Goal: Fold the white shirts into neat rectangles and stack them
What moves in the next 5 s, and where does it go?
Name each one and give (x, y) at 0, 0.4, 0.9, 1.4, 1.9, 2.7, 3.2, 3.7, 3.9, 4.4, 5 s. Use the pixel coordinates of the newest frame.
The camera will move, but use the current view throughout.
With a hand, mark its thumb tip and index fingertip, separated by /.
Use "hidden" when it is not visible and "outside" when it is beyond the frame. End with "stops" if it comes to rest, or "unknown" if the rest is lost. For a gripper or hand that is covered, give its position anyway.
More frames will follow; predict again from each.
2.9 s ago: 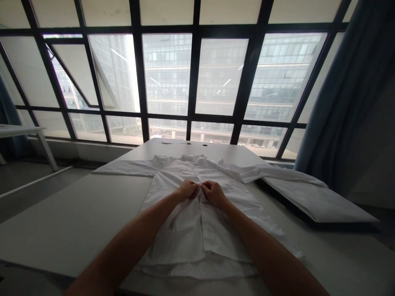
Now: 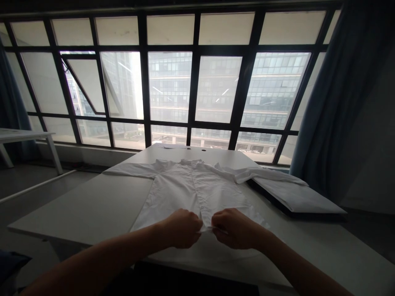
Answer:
white long-sleeved button-up shirt: (197, 200) (197, 201) (193, 210) (193, 206) (193, 203) (192, 200) (191, 198) (191, 198) (191, 197) stops
left hand: (199, 238)/(195, 238) (183, 198)/(182, 195) (171, 197)/(169, 189) (178, 183)/(176, 178) (172, 176)/(170, 172) (184, 163)/(186, 160) (181, 165)/(182, 167) (185, 168)/(189, 168) (187, 167)/(188, 168) (190, 165)/(189, 167) (191, 164)/(189, 168)
right hand: (218, 235)/(222, 241) (226, 204)/(225, 196) (223, 212)/(228, 202) (205, 188)/(207, 182) (207, 180)/(210, 176) (201, 155)/(203, 159) (202, 165)/(203, 162) (203, 166)/(199, 162) (201, 169)/(197, 168) (194, 168)/(193, 167) (192, 167)/(190, 167)

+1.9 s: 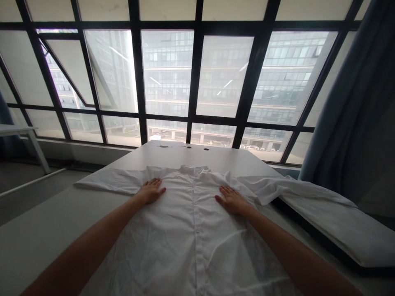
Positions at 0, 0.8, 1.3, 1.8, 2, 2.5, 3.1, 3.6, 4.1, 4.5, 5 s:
white long-sleeved button-up shirt: (195, 229) (193, 220) (192, 218) (192, 217) (192, 216) stops
left hand: (168, 189)/(164, 182) (183, 169)/(186, 164) (179, 171)/(181, 173) (184, 175)/(190, 175) (187, 175)/(188, 176) (191, 172)/(190, 174) stops
right hand: (214, 195)/(217, 188) (206, 159)/(207, 164) (206, 170)/(207, 166) (208, 173)/(202, 168) (205, 177)/(200, 175) (197, 177)/(195, 175) (193, 174)/(191, 175) (194, 174)/(192, 174) stops

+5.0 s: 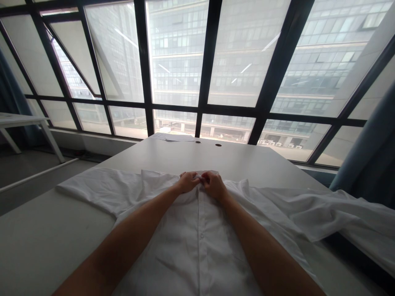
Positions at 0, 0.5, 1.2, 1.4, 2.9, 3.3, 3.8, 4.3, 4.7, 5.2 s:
left hand: (200, 179)/(200, 180) (200, 179)/(200, 180) (199, 182)/(198, 175) (199, 181)/(200, 177) (201, 180)/(200, 179) (199, 180)/(201, 179) (201, 180)/(201, 179) (200, 180)/(202, 178) (202, 181)/(202, 180) (191, 176)/(190, 179)
right hand: (202, 179)/(200, 177) (203, 179)/(202, 179) (203, 181)/(199, 181) (204, 181)/(199, 180) (201, 181)/(200, 183) (204, 181)/(203, 182) (203, 180)/(202, 182) (205, 181)/(203, 182) (206, 180)/(204, 182) (217, 179)/(211, 179)

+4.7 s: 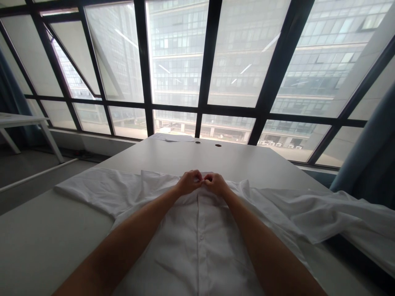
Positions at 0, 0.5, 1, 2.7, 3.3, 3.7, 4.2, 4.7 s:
white long-sleeved button-up shirt: (198, 237) (197, 235) (197, 231) (202, 235) (203, 247) outside (202, 286) (203, 264)
left hand: (202, 182)/(201, 181) (190, 177)/(190, 179) (189, 172)/(185, 169) (153, 166)/(153, 160) (116, 151)/(121, 153) (172, 251)/(175, 245) (171, 204)/(167, 193) (186, 186)/(194, 183)
right hand: (206, 181)/(204, 183) (217, 180)/(211, 180) (213, 178)/(218, 177) (233, 192)/(235, 183) (227, 202)/(228, 200) (235, 197)/(225, 206) outside outside

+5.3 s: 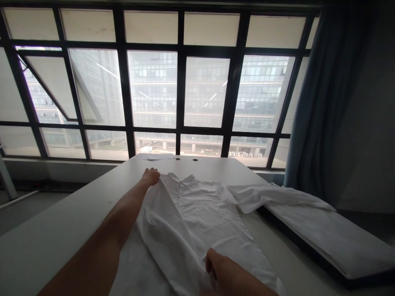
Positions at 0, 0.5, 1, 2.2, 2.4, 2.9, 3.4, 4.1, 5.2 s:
white long-sleeved button-up shirt: (184, 232) (180, 242) (180, 243) (179, 247) (178, 258) (179, 266) (179, 257) (182, 242) (178, 240)
left hand: (159, 179)/(160, 179) (151, 190)/(147, 190) (156, 192)/(154, 188) (179, 239)/(176, 229) outside/(173, 289) (166, 265)/(161, 264) (149, 213)/(149, 202) (164, 193)/(160, 187) (158, 195)/(155, 186)
right hand: outside/(205, 274) outside outside/(218, 262) (211, 254)/(212, 259) (210, 251)/(213, 255) (212, 265)/(211, 251) outside outside/(173, 289) (213, 233)/(212, 226)

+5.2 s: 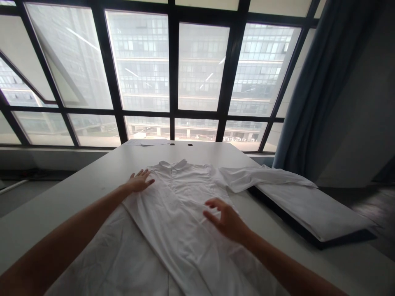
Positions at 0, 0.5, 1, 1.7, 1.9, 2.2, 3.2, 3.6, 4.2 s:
white long-sleeved button-up shirt: (174, 220) (177, 219) (173, 225) (164, 238) (161, 244) (163, 241) (166, 213) (172, 212) (172, 205)
left hand: (153, 180)/(149, 172) (150, 190)/(149, 181) (153, 187)/(152, 179) (132, 246)/(142, 219) (88, 275)/(134, 224) outside/(124, 262) (153, 275)/(170, 239) (162, 226)/(169, 208) (163, 182)/(163, 174)
right hand: (207, 212)/(206, 206) (262, 167)/(262, 174) unknown

